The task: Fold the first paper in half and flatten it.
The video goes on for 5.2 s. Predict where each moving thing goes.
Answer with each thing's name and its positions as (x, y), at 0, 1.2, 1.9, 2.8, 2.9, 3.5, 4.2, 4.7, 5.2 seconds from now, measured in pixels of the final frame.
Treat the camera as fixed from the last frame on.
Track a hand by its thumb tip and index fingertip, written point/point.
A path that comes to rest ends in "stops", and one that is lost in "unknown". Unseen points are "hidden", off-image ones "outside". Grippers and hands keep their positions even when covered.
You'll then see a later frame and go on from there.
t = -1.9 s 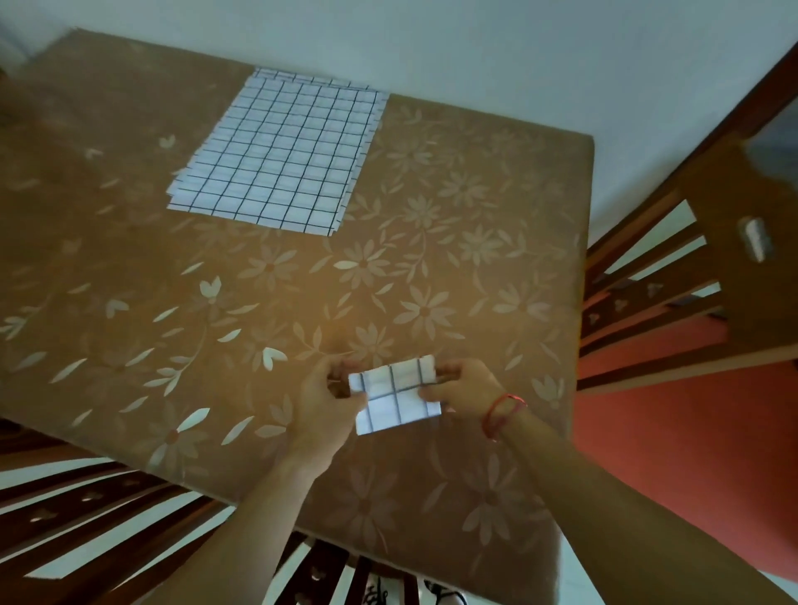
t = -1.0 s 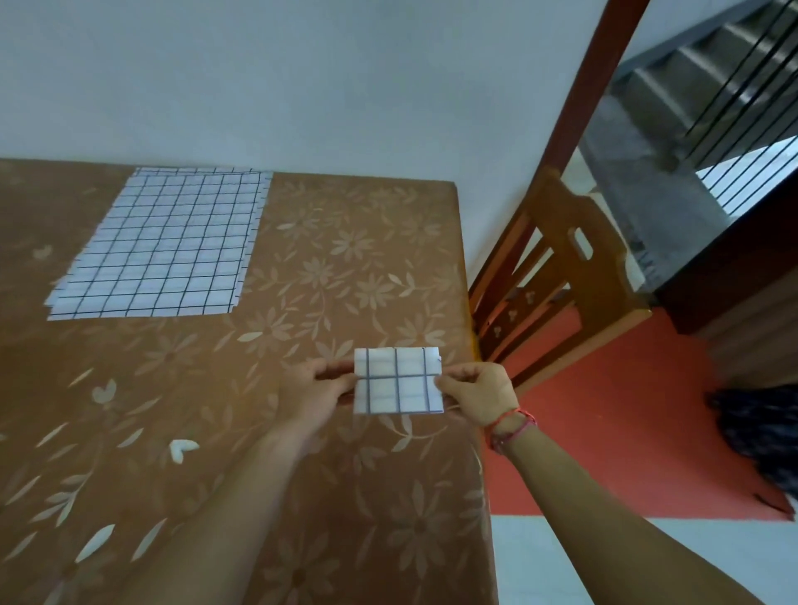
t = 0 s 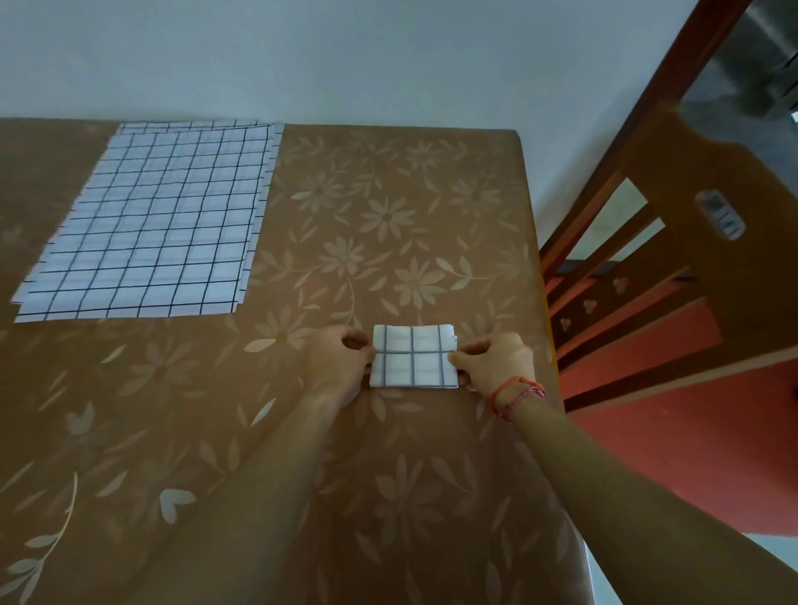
left hand: (372, 349)/(372, 341) (376, 362)/(387, 334) (377, 366)/(379, 333) (377, 371)/(382, 332) (378, 371)/(382, 333) (365, 336)/(367, 310) (369, 357)/(378, 351) (369, 352)/(383, 346) (361, 351)/(389, 341)
right hand: (453, 356)/(451, 358) (435, 347)/(426, 330) (424, 372)/(434, 325) (421, 363)/(431, 317) (399, 363)/(407, 317) (432, 353)/(439, 313) (459, 326)/(445, 344) (470, 334)/(453, 341) (469, 347)/(448, 349)

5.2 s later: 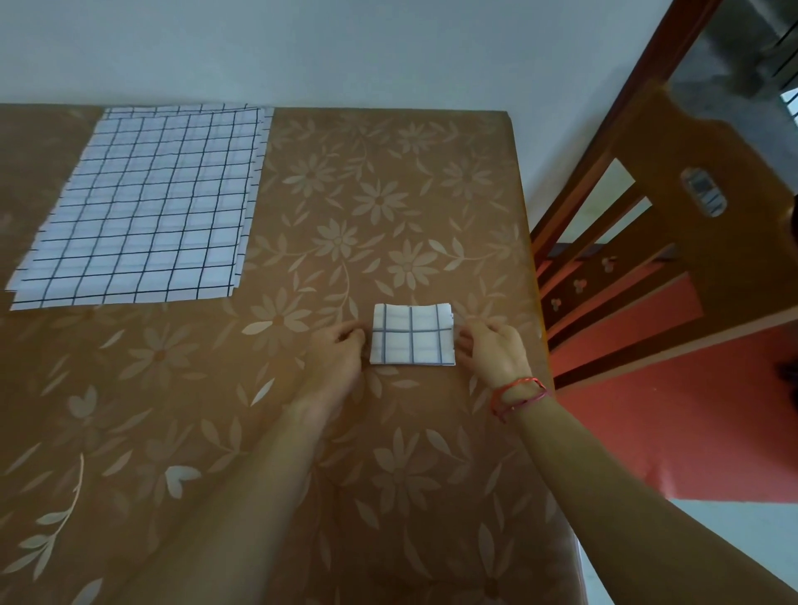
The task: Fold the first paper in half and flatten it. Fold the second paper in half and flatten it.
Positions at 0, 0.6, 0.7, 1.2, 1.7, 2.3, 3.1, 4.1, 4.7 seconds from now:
left hand: (357, 330)/(384, 320) (357, 337)/(376, 329) (354, 337)/(369, 339) (284, 410)/(259, 366) outside unknown
right hand: (461, 323)/(441, 326) (459, 328)/(443, 333) (462, 324)/(445, 338) (388, 364)/(397, 320) outside unknown

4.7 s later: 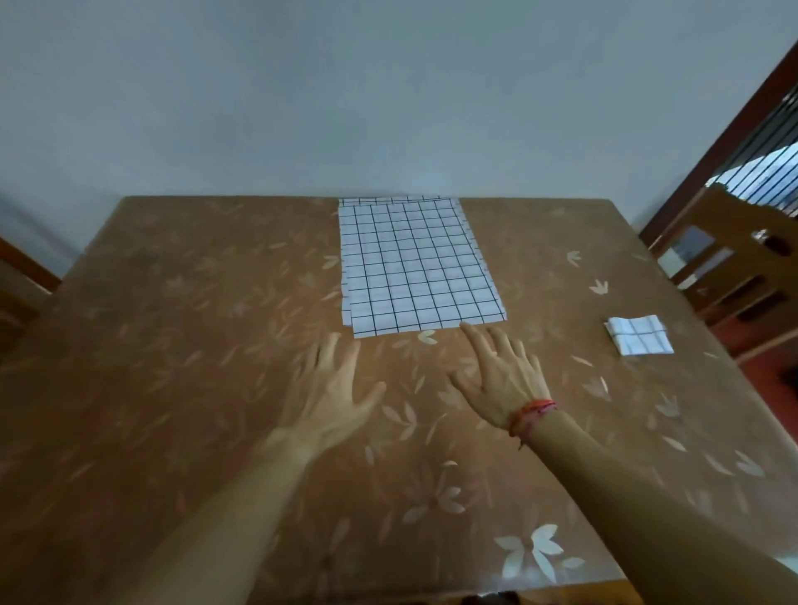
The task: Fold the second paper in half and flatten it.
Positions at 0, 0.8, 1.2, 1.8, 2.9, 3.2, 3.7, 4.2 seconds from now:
white grid paper sheet: (414, 264) (414, 264) (414, 274) (403, 298) (403, 521) (398, 538) (399, 526) (395, 455)
left hand: (383, 381)/(357, 342) (391, 331)/(379, 305) (382, 341)/(375, 312) (345, 344)/(347, 341) (291, 501)/(298, 495) (285, 511)/(276, 532) (308, 504)/(318, 497) (302, 421)/(299, 435)
right hand: (450, 368)/(467, 326) (447, 321)/(455, 303) (450, 332)/(466, 323) (504, 343)/(498, 342) (514, 451)/(516, 441) (479, 480)/(488, 469) (479, 469)/(493, 486) (461, 404)/(471, 407)

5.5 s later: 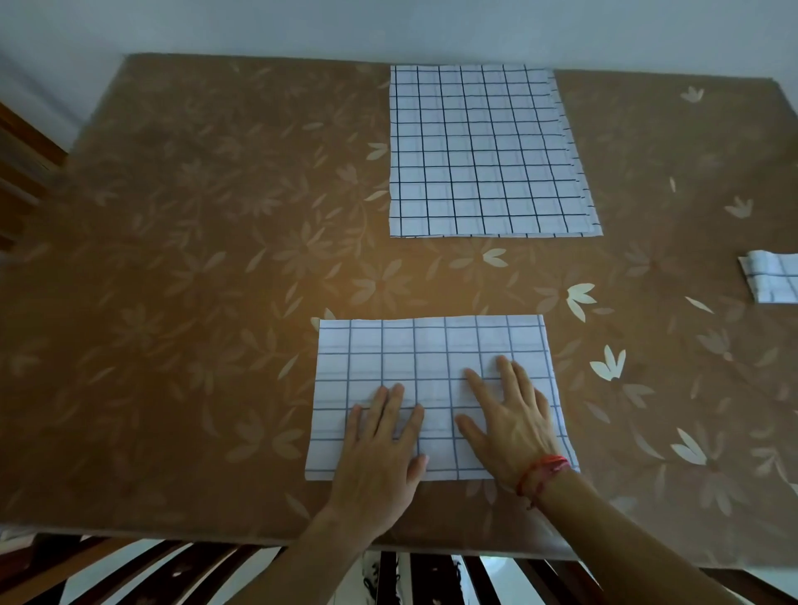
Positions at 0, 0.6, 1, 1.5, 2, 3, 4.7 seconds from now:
white grid paper sheet: (435, 394) (435, 394) (435, 394) (435, 394) (435, 394) (435, 394) (478, 378)
left hand: (420, 460)/(414, 409) (422, 454)/(416, 407) (417, 455)/(406, 409) (301, 469)/(287, 425) (380, 514)/(384, 461) (398, 477)/(397, 460) (447, 477)/(451, 410)
right hand: (459, 412)/(471, 367) (431, 448)/(438, 390) (427, 463)/(431, 411) (428, 467)/(431, 412) (399, 515)/(408, 452) (520, 537)/(540, 478) (572, 372)/(580, 378)

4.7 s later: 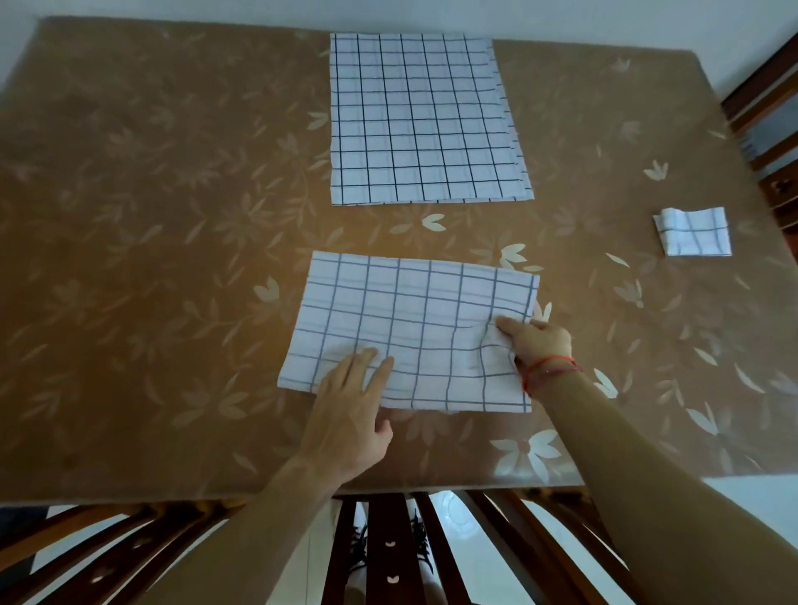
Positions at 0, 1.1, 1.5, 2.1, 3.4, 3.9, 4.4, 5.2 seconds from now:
white grid paper sheet: (413, 332) (409, 376) (408, 392) (413, 349) stops

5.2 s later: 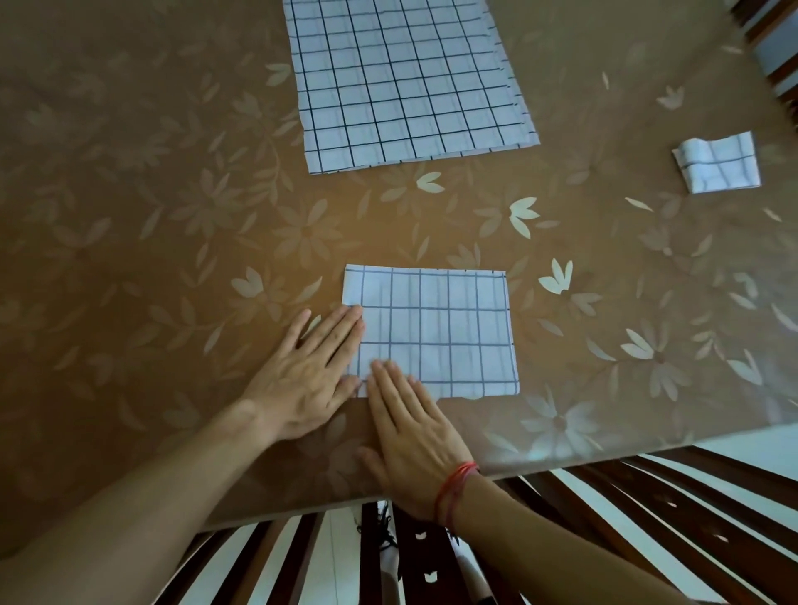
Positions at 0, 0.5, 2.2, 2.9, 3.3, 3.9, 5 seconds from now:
white grid paper sheet: (429, 331) (429, 331) (432, 333) (433, 325) (425, 356) (416, 375) (415, 335)
left hand: (357, 370)/(355, 319) (357, 371)/(356, 319) (365, 372)/(376, 317) (393, 424)/(401, 357) (378, 420)/(381, 390) (356, 416)/(361, 395) (365, 353)/(356, 310)
right hand: (361, 441)/(379, 374) (462, 453)/(486, 388) (460, 298)/(464, 266) (497, 329)/(502, 330) (493, 383)/(488, 368) (487, 404)/(470, 391) (460, 334)/(481, 350)

